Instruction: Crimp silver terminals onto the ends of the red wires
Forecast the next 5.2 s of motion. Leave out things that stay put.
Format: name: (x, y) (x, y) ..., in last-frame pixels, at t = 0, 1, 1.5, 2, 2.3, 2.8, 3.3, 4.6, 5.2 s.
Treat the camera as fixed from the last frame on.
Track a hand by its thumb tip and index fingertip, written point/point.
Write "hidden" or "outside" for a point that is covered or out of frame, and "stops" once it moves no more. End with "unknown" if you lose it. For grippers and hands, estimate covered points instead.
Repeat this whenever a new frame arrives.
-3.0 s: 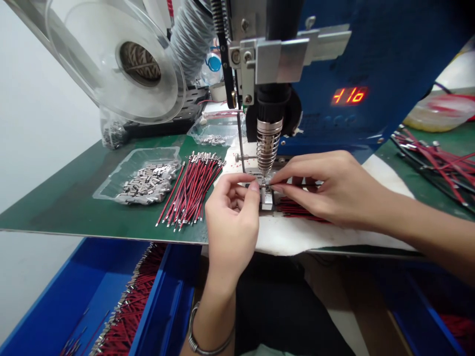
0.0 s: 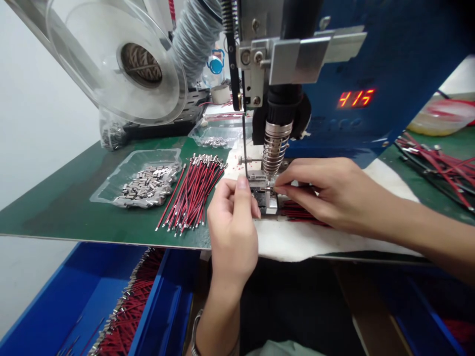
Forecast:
red and black wire: (306, 188) (304, 189) (305, 189) (306, 188) (307, 192) (311, 196) (312, 195) (313, 201) (312, 200)
silver terminal: (266, 189) (266, 189) (266, 189) (266, 189) (267, 191) (272, 199) (273, 198) (273, 202) (273, 202)
right hand: (281, 187)/(278, 201) (280, 188)/(278, 199) (280, 188)/(277, 199) (282, 187)/(278, 198) (285, 189)/(279, 199) (290, 194)/(280, 207) (293, 193)/(283, 207) (290, 198)/(285, 207) (290, 199)/(288, 208)

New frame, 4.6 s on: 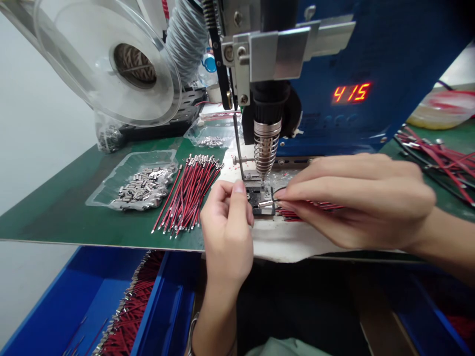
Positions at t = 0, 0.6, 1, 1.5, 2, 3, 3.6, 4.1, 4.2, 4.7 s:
red and black wire: (306, 202) (305, 201) (305, 199) (304, 198) (305, 199) (306, 199) (302, 186) (335, 224) (342, 216) (341, 245)
silver terminal: (266, 204) (266, 204) (266, 201) (266, 202) (267, 202) (266, 200) (267, 186) (344, 174) (402, 164) (365, 171)
left hand: (247, 175)/(242, 209) (245, 177)/(242, 208) (238, 179)/(242, 208) (242, 179)/(242, 209) (239, 179)/(242, 210) (243, 179)/(241, 209) (247, 177)/(242, 209) (237, 180)/(241, 211) stops
right hand: (283, 200)/(278, 209) (283, 200)/(281, 210) (282, 196)/(282, 206) (283, 195)/(282, 205) (282, 195)/(282, 207) (284, 195)/(280, 211) (282, 188)/(276, 198) (303, 211)/(331, 218) (318, 211)/(351, 218) (334, 257)/(342, 234)

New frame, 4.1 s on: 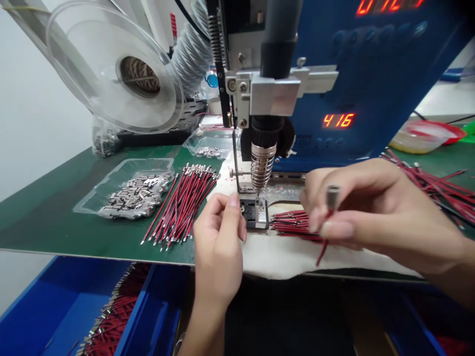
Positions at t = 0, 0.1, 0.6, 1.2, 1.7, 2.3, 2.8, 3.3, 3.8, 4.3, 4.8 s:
red and black wire: (325, 244) (331, 237) (330, 266) (286, 275) (284, 274) (285, 271) (282, 263) (200, 211) hidden hidden hidden
silver terminal: (332, 198) (380, 195) (349, 198) (283, 207) (282, 205) (280, 208) (278, 206) hidden hidden hidden hidden
left hand: (234, 194)/(236, 224) (234, 193)/(236, 223) (234, 194)/(237, 224) (236, 194)/(238, 225) (235, 194)/(238, 225) (240, 199)/(242, 234) unknown
right hand: (296, 229)/(322, 238) (310, 232)/(340, 239) (323, 279)/(332, 254) (272, 251)/(283, 252) (270, 238)/(279, 252) (273, 259)/(283, 255) (269, 250)/(279, 247) (288, 229)/(289, 232) (293, 224)/(291, 231) (293, 225)/(289, 230) (297, 222)/(294, 233)

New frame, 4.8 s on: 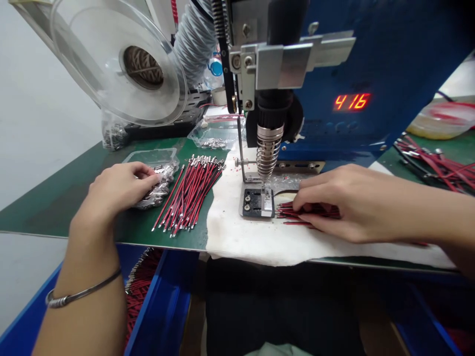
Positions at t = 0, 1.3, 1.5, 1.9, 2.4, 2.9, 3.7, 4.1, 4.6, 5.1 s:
silver terminal: hidden (249, 180) (252, 183) (257, 185) (261, 187) (260, 188) stops
left hand: (171, 167)/(154, 182) (250, 177)/(247, 180) (254, 180)/(248, 183) (257, 182)/(256, 186) stops
right hand: (303, 211)/(299, 222) (287, 196)/(275, 201) (287, 193)/(275, 201) (284, 189)/(275, 196) (276, 191)/(277, 196) (279, 188)/(270, 194) (278, 191)/(269, 195) (281, 190)/(270, 198) (276, 191)/(272, 195) (276, 190)/(270, 195)

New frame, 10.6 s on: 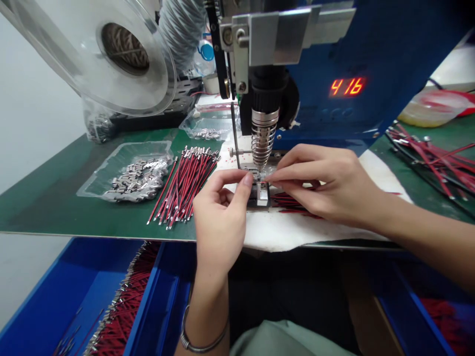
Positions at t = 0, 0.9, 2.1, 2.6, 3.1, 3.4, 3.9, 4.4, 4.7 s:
right hand: (279, 179)/(261, 189) (276, 180)/(264, 185) (276, 179)/(266, 187) (273, 180)/(266, 187) stops

